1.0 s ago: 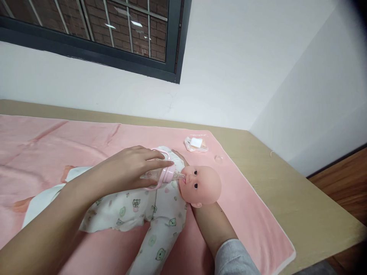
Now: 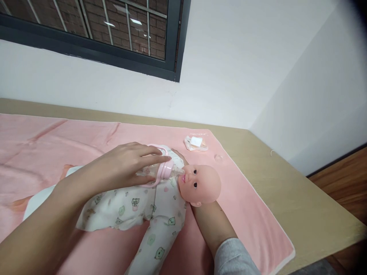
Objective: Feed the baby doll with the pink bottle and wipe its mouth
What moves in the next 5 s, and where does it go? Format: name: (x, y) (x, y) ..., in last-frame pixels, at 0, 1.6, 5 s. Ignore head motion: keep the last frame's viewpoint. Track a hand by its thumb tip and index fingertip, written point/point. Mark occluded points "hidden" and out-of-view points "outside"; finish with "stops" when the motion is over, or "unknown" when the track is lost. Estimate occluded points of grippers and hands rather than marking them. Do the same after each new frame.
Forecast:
pink baby bottle: (160, 170) hidden (113, 143)
right hand: (190, 196)/(189, 190) (193, 169)/(191, 167) (199, 146)/(194, 147)

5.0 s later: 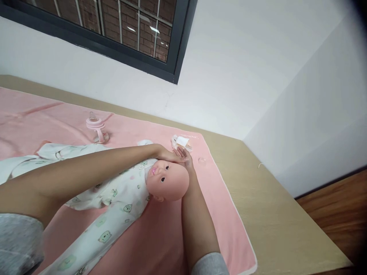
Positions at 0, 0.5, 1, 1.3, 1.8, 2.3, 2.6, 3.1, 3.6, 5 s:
white wipe: (182, 141) (182, 141) (182, 141) (182, 141) (182, 141) (182, 146) (164, 143) (143, 146) (145, 146) (151, 172)
right hand: (183, 146)/(178, 146) (186, 148)/(183, 147) (185, 148)/(184, 146) (185, 148)/(184, 145) (187, 148)/(187, 144) (188, 142)/(188, 144) (166, 142)/(170, 138) (150, 144)/(146, 141) (156, 142)/(148, 138) (178, 153)/(178, 154)

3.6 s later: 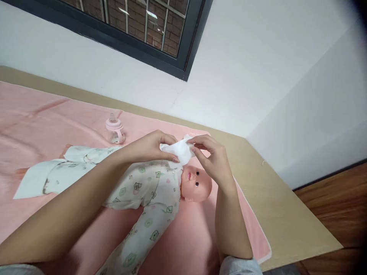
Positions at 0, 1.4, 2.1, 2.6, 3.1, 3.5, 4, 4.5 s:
white wipe: (179, 150) (183, 173) (184, 177) (184, 175) (182, 171) (184, 167) (187, 165) (188, 163)
left hand: (180, 161)/(180, 158) (189, 176)/(175, 169) (184, 177)/(177, 174) (183, 176)/(176, 173) (179, 172)/(175, 169) (182, 168)/(178, 171) (183, 169)/(186, 173) (181, 165)/(189, 170)
right hand: (194, 147)/(187, 144) (194, 153)/(193, 153) (194, 154)/(193, 153) (196, 153)/(195, 153) stops

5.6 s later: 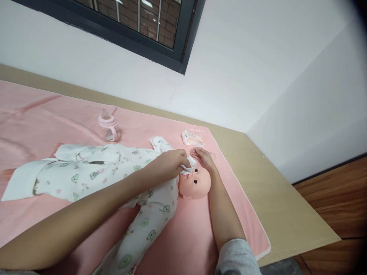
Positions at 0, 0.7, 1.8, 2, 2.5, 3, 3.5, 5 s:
white wipe: (189, 165) (188, 163) (185, 172) (185, 171) (183, 169) (183, 166) (185, 163) (191, 168)
left hand: (180, 165)/(189, 174) (179, 164)/(186, 171) (179, 174)/(179, 176) (178, 172)/(180, 174) (178, 170)/(179, 173) (179, 168)/(179, 170) (179, 165)/(184, 170) (177, 169)/(189, 176)

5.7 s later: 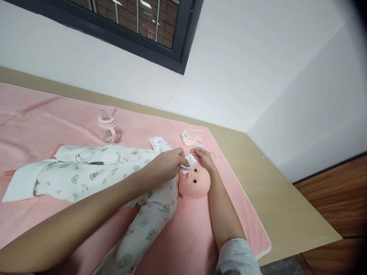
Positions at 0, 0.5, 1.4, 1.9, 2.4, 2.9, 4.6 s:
pink baby bottle: (108, 127) (108, 127) (108, 127) (108, 127) (108, 127) (101, 125) (112, 111)
white wipe: (189, 163) (185, 154) (172, 151) (195, 145) (192, 129) (192, 137) (192, 137)
left hand: (173, 166)/(187, 172) (174, 157)/(186, 160) (175, 150)/(174, 148) (130, 112)/(130, 114) (106, 113)/(78, 93) (110, 129)/(91, 106) (120, 117)/(113, 102)
right hand: (195, 149)/(194, 150) (195, 149)/(194, 148) (194, 153)/(178, 156) (207, 145)/(199, 142) (198, 133)/(196, 129) (213, 142)/(209, 138) unknown

